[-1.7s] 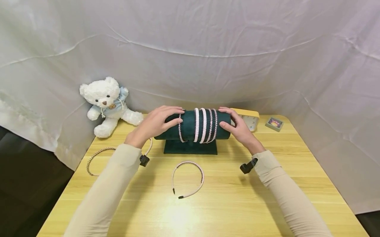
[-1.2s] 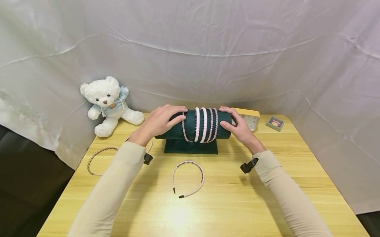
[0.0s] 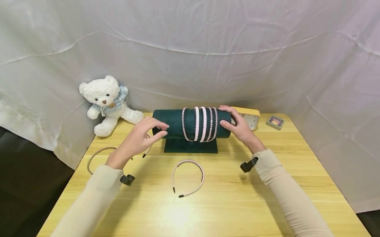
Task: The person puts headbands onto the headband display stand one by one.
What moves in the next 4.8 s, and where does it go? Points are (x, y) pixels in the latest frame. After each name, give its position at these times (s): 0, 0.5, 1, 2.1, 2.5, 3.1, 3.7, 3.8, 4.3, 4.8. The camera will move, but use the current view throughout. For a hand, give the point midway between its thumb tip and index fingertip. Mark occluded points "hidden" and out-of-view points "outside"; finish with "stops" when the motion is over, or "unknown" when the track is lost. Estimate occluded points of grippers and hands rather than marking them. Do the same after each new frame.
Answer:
wide pink toothed headband: (188, 176) (188, 176) (188, 176) (185, 175) (182, 175) (184, 174) (183, 172) (183, 172) (182, 170) (177, 167)
left hand: (168, 132) (177, 154) (186, 164) (183, 160) (180, 160) (179, 161) (177, 160) (177, 159) (174, 161) (171, 158)

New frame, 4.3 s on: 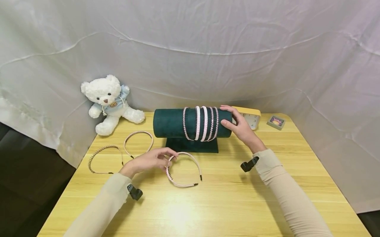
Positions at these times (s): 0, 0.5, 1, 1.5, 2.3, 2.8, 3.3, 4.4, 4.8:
wide pink toothed headband: (183, 169) (178, 166) (160, 156) (143, 151) (146, 127) (152, 124) (156, 123) stops
left hand: (175, 160) (172, 157) (154, 146) (138, 142) (145, 117) (154, 112) (158, 110) (159, 115) (161, 114)

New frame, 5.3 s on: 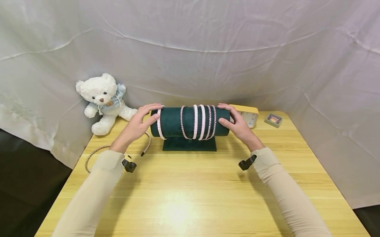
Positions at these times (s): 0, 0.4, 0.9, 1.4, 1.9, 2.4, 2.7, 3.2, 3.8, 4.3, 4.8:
wide pink toothed headband: (159, 122) (159, 122) (168, 123) (172, 123) stops
thin pink beaded headband: (97, 157) (97, 157) (97, 157) (97, 157) (97, 157) (97, 157) (97, 157) (97, 157) (97, 157) (97, 157) (107, 157)
left hand: (162, 111) (162, 114) (171, 114) (175, 113) (176, 113) (178, 113) (177, 113) (163, 111) (125, 123) (103, 140) (104, 150)

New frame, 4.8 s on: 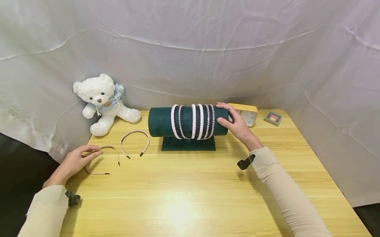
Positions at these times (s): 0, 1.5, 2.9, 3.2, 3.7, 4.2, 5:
thin pink beaded headband: (101, 159) (101, 158) (96, 160) (92, 158) (89, 156) (90, 148) (109, 132)
left hand: (102, 151) (93, 153) (85, 156) (85, 154) (81, 147) (87, 138) (108, 124)

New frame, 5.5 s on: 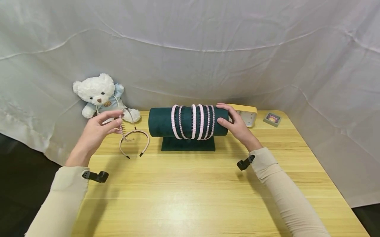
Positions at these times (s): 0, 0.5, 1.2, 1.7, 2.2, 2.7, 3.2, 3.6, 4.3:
thin pink beaded headband: (126, 126) (140, 123) (148, 122) (149, 122) (149, 122) (149, 122) (154, 123) (159, 123) (165, 123)
left hand: (124, 117) (138, 115) (148, 112) (152, 112) (151, 111) (152, 114) (156, 113) (162, 113) (168, 113)

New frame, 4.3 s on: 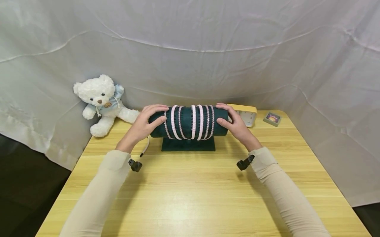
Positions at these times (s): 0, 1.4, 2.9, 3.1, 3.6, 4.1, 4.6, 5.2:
pale peach toothed headband: (141, 146) (141, 146) (133, 146) (133, 146) (129, 147) (129, 149) (131, 149) (132, 149)
left hand: (168, 114) (127, 124) (129, 138) (131, 139) (125, 139) (124, 138) (123, 143) (122, 144)

